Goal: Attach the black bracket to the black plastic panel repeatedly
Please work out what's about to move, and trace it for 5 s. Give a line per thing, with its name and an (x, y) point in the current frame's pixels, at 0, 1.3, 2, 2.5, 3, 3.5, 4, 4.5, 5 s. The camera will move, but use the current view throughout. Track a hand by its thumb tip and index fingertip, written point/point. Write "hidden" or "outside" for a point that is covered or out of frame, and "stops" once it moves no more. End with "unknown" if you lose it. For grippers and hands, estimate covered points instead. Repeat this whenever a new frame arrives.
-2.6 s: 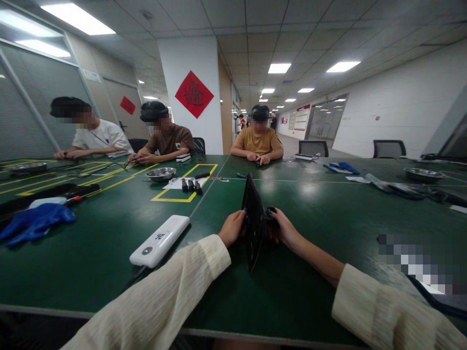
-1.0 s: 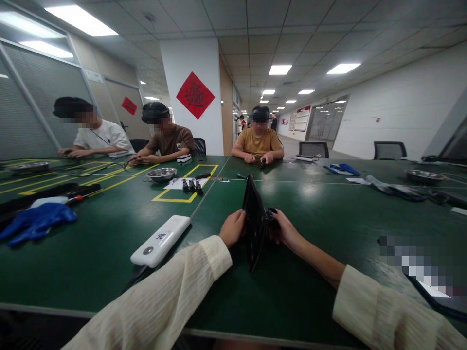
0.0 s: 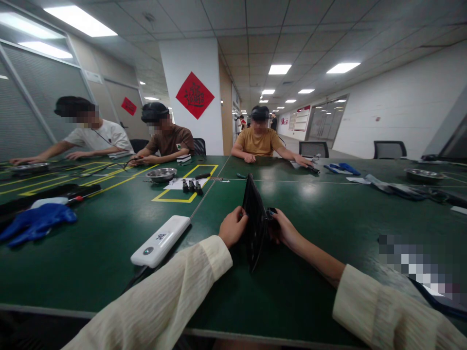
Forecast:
left hand: (245, 216)/(245, 219) (246, 214)/(247, 221) (248, 214)/(248, 226) (248, 213)/(246, 230) (247, 213)/(243, 233) (247, 213)/(245, 229) stops

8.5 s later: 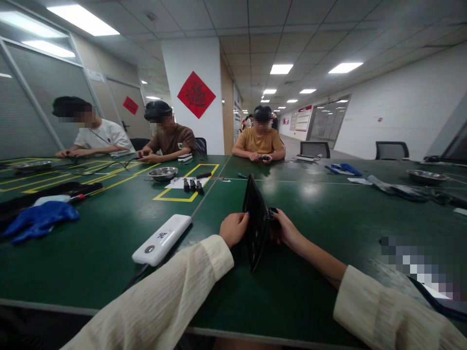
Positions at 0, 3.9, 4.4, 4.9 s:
black plastic panel with bracket: (256, 222) (251, 233) (247, 236) (246, 232)
right hand: (271, 213)/(267, 212) (269, 217)/(271, 202) (260, 218)/(263, 201) (254, 214)/(260, 198)

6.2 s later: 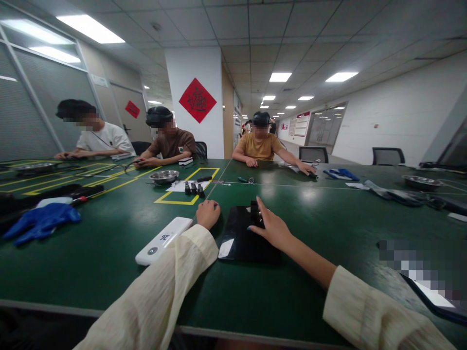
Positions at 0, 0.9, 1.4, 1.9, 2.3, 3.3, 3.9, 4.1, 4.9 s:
black plastic panel with bracket: (250, 233) (250, 231) (257, 230) (269, 228) (284, 226) (321, 216) (336, 216) (340, 216) (352, 217)
left hand: (217, 207)/(217, 206) (221, 210)/(222, 210) (223, 213)/(224, 212) stops
right hand: (251, 225)/(258, 197) (232, 264)/(221, 251) (242, 262)/(224, 250) (240, 255)/(241, 247) (254, 238)/(249, 227) (298, 222)/(284, 212) (312, 216)/(304, 201) (319, 215)/(319, 205) (332, 215)/(328, 213)

